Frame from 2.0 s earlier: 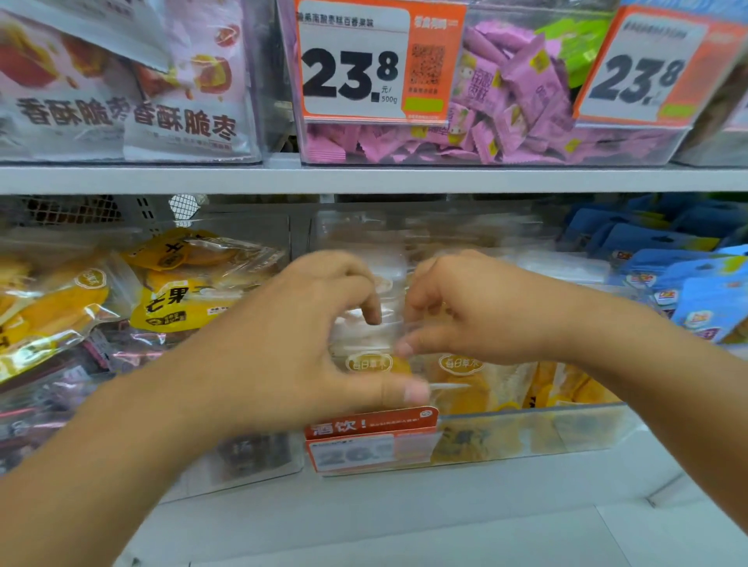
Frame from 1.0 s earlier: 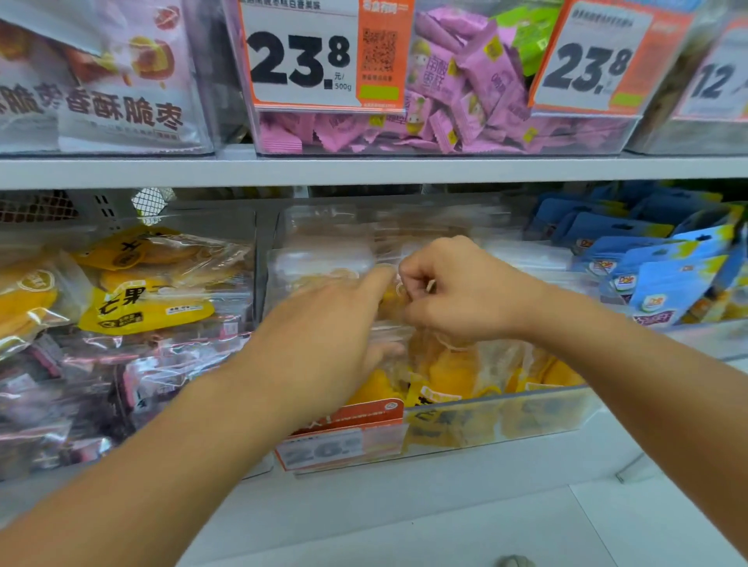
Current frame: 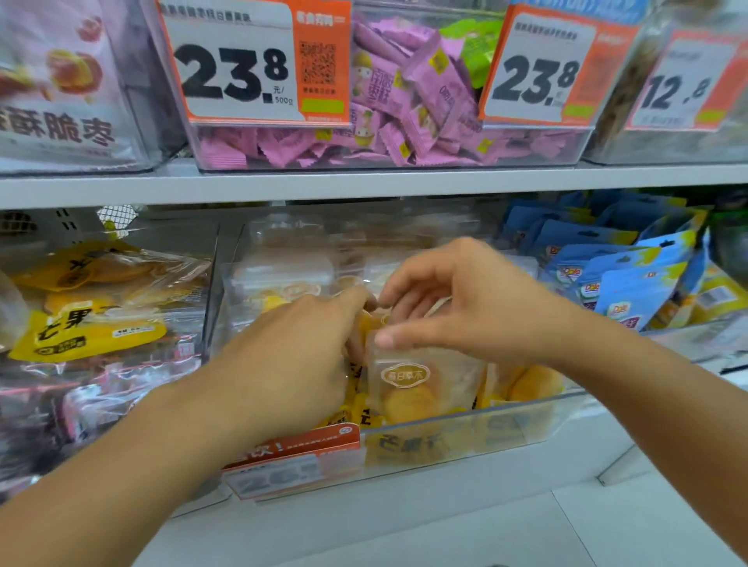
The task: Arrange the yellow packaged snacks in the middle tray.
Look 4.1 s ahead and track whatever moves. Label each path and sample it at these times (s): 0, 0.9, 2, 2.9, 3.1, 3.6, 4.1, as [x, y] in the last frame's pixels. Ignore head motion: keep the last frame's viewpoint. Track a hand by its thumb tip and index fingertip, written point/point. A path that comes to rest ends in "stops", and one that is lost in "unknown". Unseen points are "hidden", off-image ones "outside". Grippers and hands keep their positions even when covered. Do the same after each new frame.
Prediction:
clear pouch of dried mango: [386, 281] [386, 281] [386, 281] [386, 281] [417, 289] [417, 305] [406, 258]
left hand: [339, 357]/[377, 327] [419, 404]/[383, 304] [430, 418]/[377, 316] [367, 304]/[367, 324] [372, 318]/[364, 337] [414, 368]/[417, 378] [391, 296]/[371, 263]
right hand: [377, 346]/[384, 318] [430, 311]/[417, 317] [452, 344]/[402, 299] [464, 315]/[451, 327] [455, 301]/[455, 316] [439, 308]/[464, 316] [455, 283]/[443, 288]

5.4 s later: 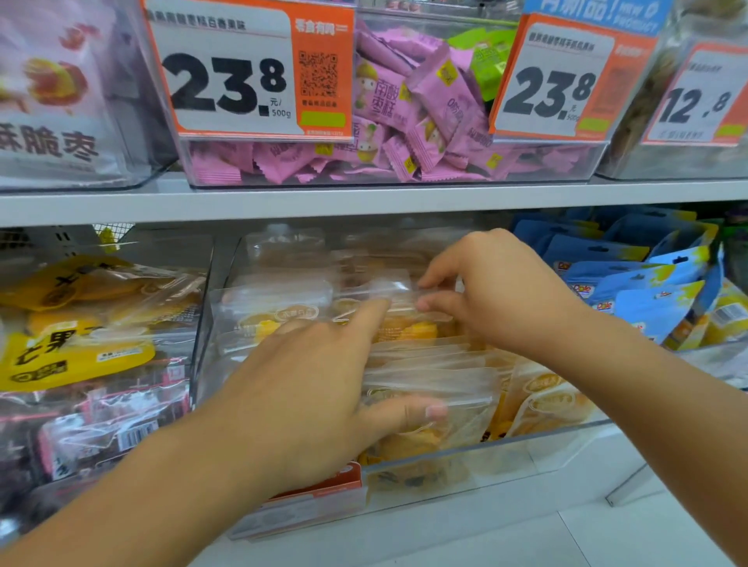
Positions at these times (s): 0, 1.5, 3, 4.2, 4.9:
clear pouch of dried mango: [392, 313] [399, 338] [401, 336] hidden hidden
left hand: [456, 409]/[405, 303] [443, 412]/[388, 362] [446, 403]/[406, 337] [366, 299]/[341, 271] [358, 295]/[313, 276]
right hand: [410, 298]/[409, 275] [435, 300]/[453, 299] [412, 296]/[407, 300] [343, 259]/[333, 255] [408, 257]/[402, 259]

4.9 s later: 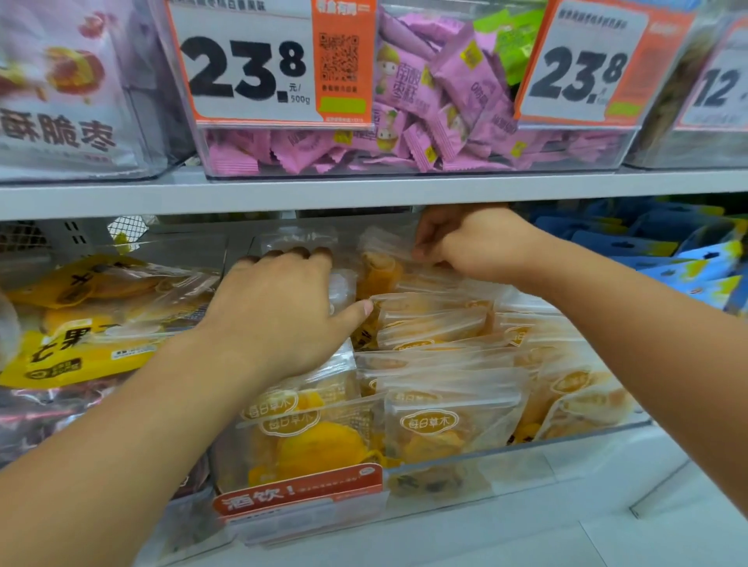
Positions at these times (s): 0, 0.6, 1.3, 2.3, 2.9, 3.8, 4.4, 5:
clear pouch of dried mango: [397, 267] [410, 271] [395, 278] [391, 280] [389, 284] [403, 296] hidden hidden
left hand: [376, 291]/[328, 273] [385, 279]/[386, 241] [384, 275]/[372, 258] [363, 265]/[366, 278] [366, 267]/[372, 278] [392, 280]/[386, 262] [371, 272]/[363, 280] [368, 265]/[367, 231]
right hand: [426, 253]/[419, 256] [434, 273]/[431, 270] [410, 286]/[405, 283] [422, 268]/[409, 262] [407, 275]/[397, 274] [417, 278]/[421, 251] [425, 255]/[389, 247] [400, 254]/[394, 229]

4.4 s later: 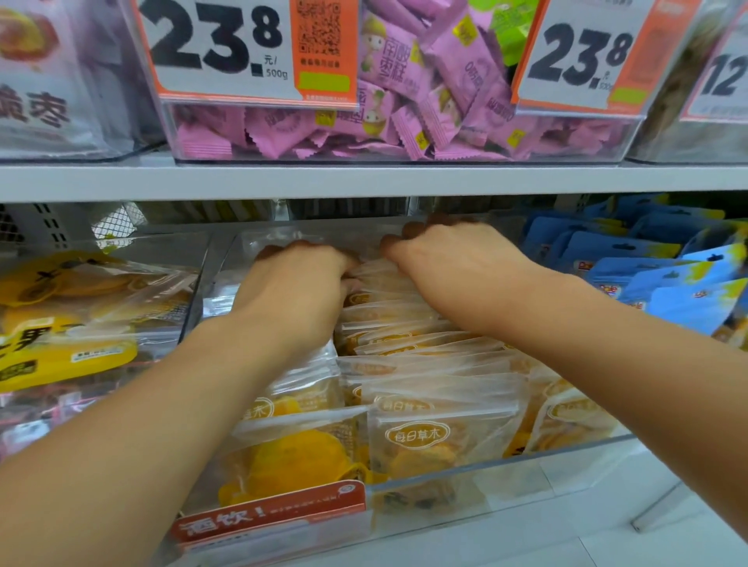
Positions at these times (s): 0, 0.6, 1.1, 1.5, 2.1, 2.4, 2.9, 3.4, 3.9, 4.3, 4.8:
left hand: [360, 271]/[352, 279] [357, 264]/[357, 229] [412, 261]/[395, 268] [493, 300]/[444, 272] [425, 280]/[399, 250] [432, 286]/[398, 251] [446, 283]/[403, 289] [390, 261]/[358, 265] [354, 268]/[377, 265] [380, 261]/[390, 227] [446, 276]/[424, 236]
right hand: [417, 253]/[380, 245] [391, 253]/[386, 227] [452, 282]/[431, 262] [471, 285]/[460, 288] [441, 263]/[426, 233] [440, 266]/[447, 256] [520, 260]/[491, 263] [437, 278]/[427, 251] [415, 239]/[404, 250] [424, 259]/[405, 258] [447, 266]/[431, 252]

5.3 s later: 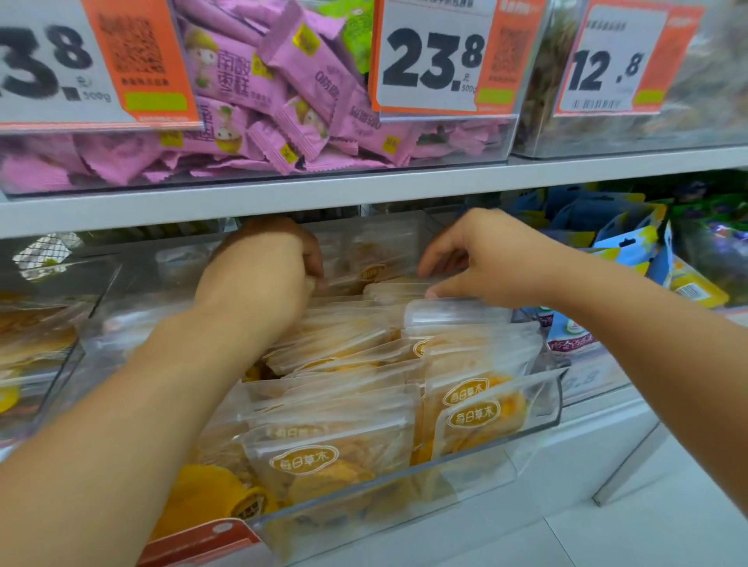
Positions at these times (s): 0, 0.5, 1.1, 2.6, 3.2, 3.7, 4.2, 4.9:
clear pouch of dried mango: [397, 292] [392, 293] [399, 289] [415, 298] [390, 301] [399, 298] [402, 297] [406, 303]
left hand: [321, 277]/[323, 275] [321, 274]/[328, 271] [325, 282]/[334, 294] [356, 277]/[368, 262] [378, 307]/[362, 321] [345, 297]/[306, 330] [373, 294]/[384, 302] [391, 297]/[393, 307]
right hand: [425, 295]/[416, 275] [414, 283]/[410, 279] [419, 270]/[413, 273] [392, 237]/[382, 241] [403, 298]/[386, 289] [419, 288]/[446, 276] [426, 291]/[436, 290] [462, 287]/[452, 309]

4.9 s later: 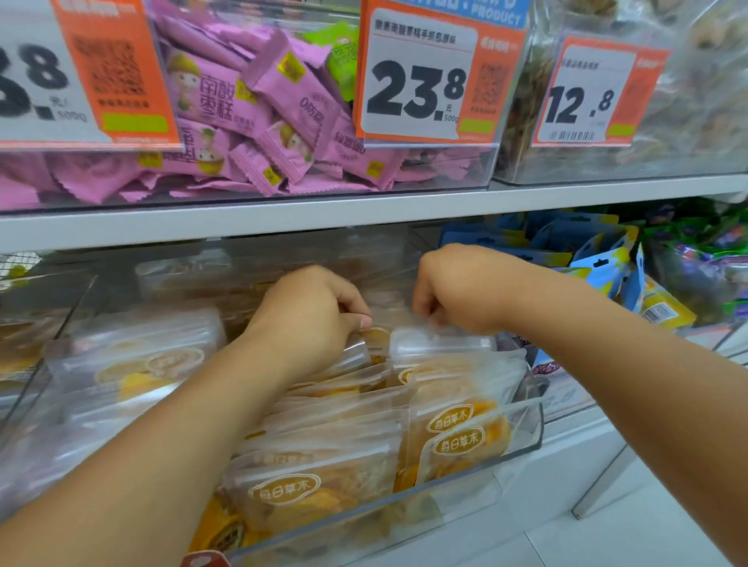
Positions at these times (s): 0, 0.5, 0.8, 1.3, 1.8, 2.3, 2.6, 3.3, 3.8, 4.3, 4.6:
clear pouch of dried mango: [389, 321] [393, 320] [386, 315] [391, 323] [395, 320] [373, 324] [373, 324] [370, 318] [371, 321] [380, 324] [405, 320]
left hand: [374, 315]/[376, 326] [376, 333]/[387, 323] [355, 340]/[364, 321] [371, 339]/[371, 355] [374, 342]/[381, 361] [375, 339]/[329, 297] [343, 328]/[314, 312] [264, 310]/[259, 304] [272, 304]/[269, 308] [316, 306]/[289, 297] [378, 311]/[376, 312]
right hand: [445, 305]/[435, 328] [407, 326]/[389, 306] [416, 320]/[430, 323] [425, 325]/[422, 327] [423, 314]/[442, 312] [377, 383]/[366, 302] [384, 338]/[376, 293] [347, 295]/[353, 279] [366, 296]/[386, 311] [381, 303]/[374, 312] [430, 313]/[424, 300]

